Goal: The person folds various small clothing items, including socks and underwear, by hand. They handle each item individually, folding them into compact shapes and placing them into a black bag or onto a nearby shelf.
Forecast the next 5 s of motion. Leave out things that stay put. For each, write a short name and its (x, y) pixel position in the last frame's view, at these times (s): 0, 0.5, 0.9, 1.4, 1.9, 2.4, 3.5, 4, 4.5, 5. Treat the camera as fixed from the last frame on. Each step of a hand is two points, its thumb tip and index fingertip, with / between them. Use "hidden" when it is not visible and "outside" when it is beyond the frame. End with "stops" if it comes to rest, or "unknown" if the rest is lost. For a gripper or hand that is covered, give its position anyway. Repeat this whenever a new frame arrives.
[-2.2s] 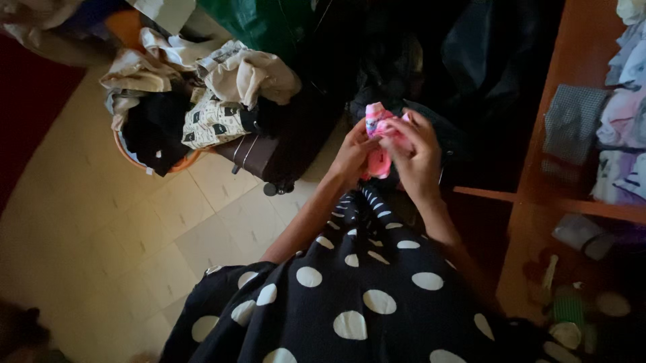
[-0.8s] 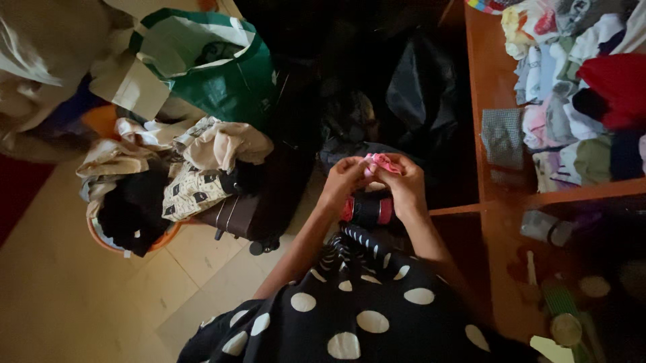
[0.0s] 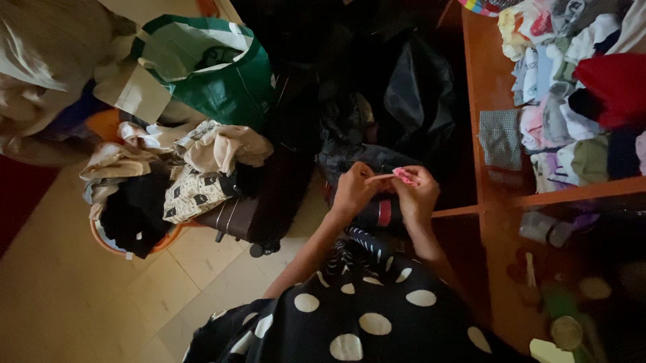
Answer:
pink baby socks: (400, 176) (365, 171) (361, 169) (353, 165) (349, 164) (323, 151) outside outside outside outside
left hand: (379, 176)/(369, 174) (351, 164)/(359, 172) (358, 168)/(360, 175) (364, 168)/(361, 158) (372, 172)/(370, 172) (331, 157)/(327, 149) (367, 132)/(365, 126) (359, 142)/(358, 135) (360, 142)/(359, 134) (358, 151)/(356, 143)
right hand: (392, 176)/(398, 169) (367, 175)/(377, 161) (370, 187)/(363, 177) (361, 172)/(362, 161) (362, 191)/(368, 188) (342, 193)/(333, 180) outside outside outside outside

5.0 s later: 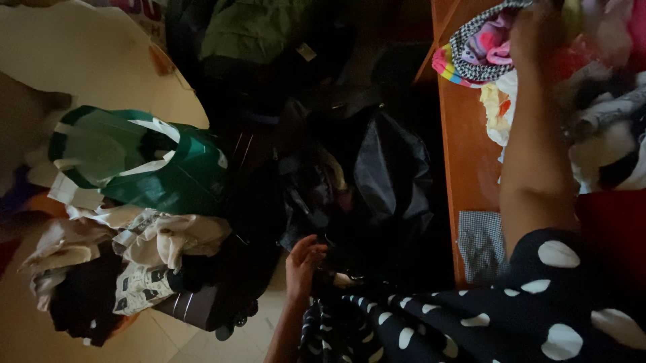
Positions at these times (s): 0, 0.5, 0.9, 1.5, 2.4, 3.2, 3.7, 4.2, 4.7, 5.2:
cream baby socks: (343, 280) (343, 280) (343, 280) (339, 279) (330, 285) (306, 345) (304, 348) (327, 310) (305, 309) (315, 314)
black-and-white checkered hat: (490, 42) (487, 102) stops
left hand: (315, 250)/(315, 236) (318, 260)/(321, 249) (320, 298)/(324, 281) (319, 325)/(328, 302) (314, 339)/(319, 307) (262, 300)/(266, 296) (286, 328)/(312, 306) (315, 328)/(318, 303) (291, 284)/(311, 281) (296, 313)/(309, 289)
right hand: (513, 24)/(519, 27) (450, 122)/(449, 120) (367, 264)/(363, 259) (335, 272)/(342, 264) (333, 286)/(336, 282) (317, 358)/(321, 351) outside (338, 329)/(351, 304) (312, 347)/(299, 331) (316, 335)/(322, 313)

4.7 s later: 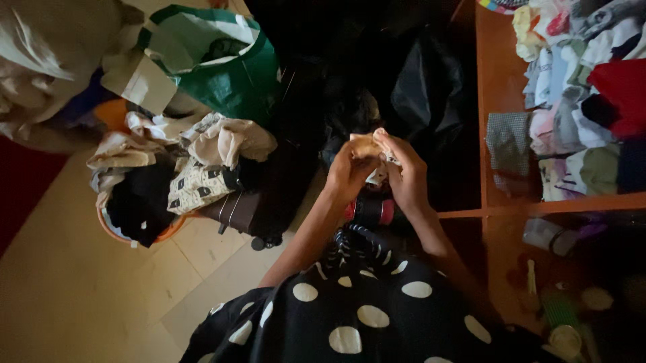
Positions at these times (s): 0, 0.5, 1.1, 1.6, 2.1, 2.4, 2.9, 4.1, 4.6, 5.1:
cream baby socks: (370, 150) (383, 144) (381, 152) (376, 151) (376, 156) (377, 162) (361, 176) (394, 136) (364, 129) (519, 9)
left hand: (355, 142)/(371, 141) (370, 140)/(377, 128) (360, 146)/(371, 143) (369, 166)/(378, 167) (353, 152)/(363, 154) (374, 163)/(377, 153) (367, 171)/(360, 155) (387, 149)/(383, 150) (373, 139)/(378, 136) (403, 146)/(399, 126)
right hand: (385, 156)/(382, 131) (389, 146)/(394, 130) (386, 156)/(387, 138) (379, 152)/(389, 146) (383, 156)/(389, 152) (379, 159)/(388, 153) (367, 190)/(365, 179) (390, 167)/(391, 166) (392, 158)/(390, 137) (509, 24)/(514, 15)

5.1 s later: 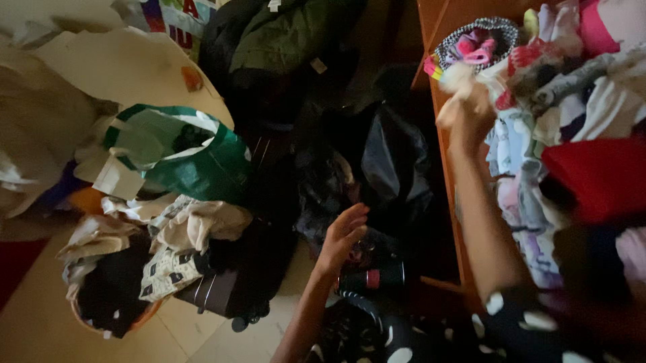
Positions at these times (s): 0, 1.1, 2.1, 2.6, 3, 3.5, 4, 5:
cream baby socks: (461, 86) (481, 42) hidden hidden hidden hidden hidden hidden
pink baby socks with pale cuffs: hidden hidden hidden (344, 252) (343, 256) (342, 267) (325, 259) (337, 247)
left hand: (364, 226)/(361, 203) (333, 223)/(331, 213) (336, 275)/(337, 257) (330, 297)/(336, 271) (330, 307)/(335, 275) (334, 285)/(334, 267) (315, 263)/(329, 261) (328, 250)/(335, 252)
right hand: (455, 98)/(458, 90) (476, 51)/(489, 37) (371, 194)/(369, 192) (344, 258)/(348, 242) (345, 254)/(352, 255) (350, 277)/(354, 271) (334, 273)/(340, 255) (352, 251)/(355, 242)

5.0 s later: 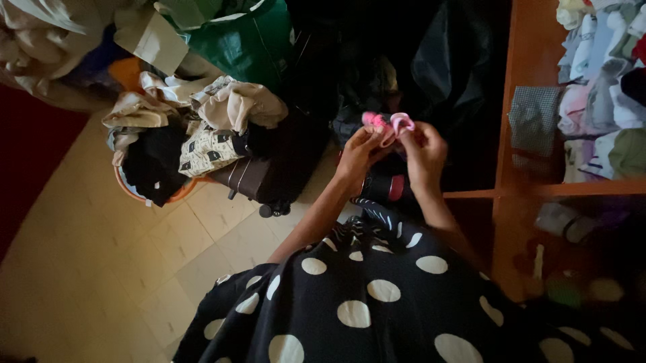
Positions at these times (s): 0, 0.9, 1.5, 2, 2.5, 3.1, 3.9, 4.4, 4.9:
pink baby socks with pale cuffs: (388, 126) (385, 131) (372, 136) (394, 139) (387, 132) (366, 148) (367, 142) (376, 132) (368, 119)
left hand: (378, 128)/(383, 132) (376, 134)/(382, 130) (359, 128)/(365, 132) (372, 136)/(368, 141) (364, 136)/(370, 142) (362, 141)/(364, 148) (361, 137)/(358, 140) (393, 147)/(388, 141) (373, 121)/(377, 121)
right hand: (403, 130)/(406, 124) (383, 137)/(390, 122) (379, 140)/(381, 134) (398, 137)/(405, 133) (387, 136)/(391, 125) (372, 155)/(368, 145) (372, 156)/(372, 152) (388, 137)/(395, 135) (394, 128)/(386, 115)

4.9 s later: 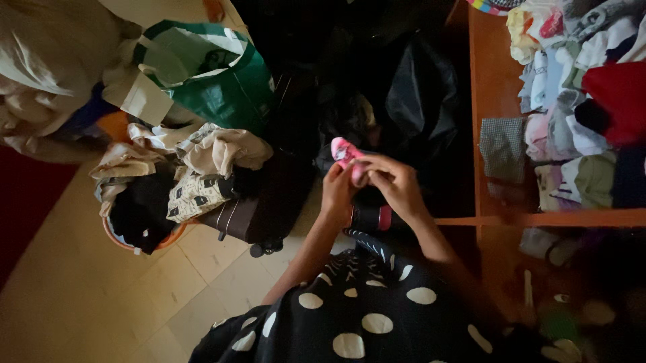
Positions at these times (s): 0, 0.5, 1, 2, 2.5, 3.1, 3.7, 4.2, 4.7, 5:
pink baby socks with pale cuffs: (348, 159) (397, 140) outside hidden hidden hidden hidden hidden hidden hidden
yellow pom-pom hair tie: hidden hidden hidden hidden hidden (372, 198) (368, 207) (392, 187) (462, 257) (501, 354)
left hand: (353, 160)/(357, 159) (381, 161)/(388, 154) (378, 173)/(378, 170) (367, 216)/(361, 214) (355, 239)/(355, 218) (356, 242)/(356, 216) (337, 205)/(354, 206) (346, 186)/(368, 183) (393, 211)/(410, 217) (425, 242)/(436, 251)
right hand: (372, 169)/(364, 156) (396, 140)/(392, 129) outside (408, 143)/(399, 150) (365, 206)/(356, 194) (365, 203)/(366, 200) (377, 182)/(373, 196) (409, 168)/(390, 151) (492, 268)/(478, 244) (529, 362)/(521, 347)

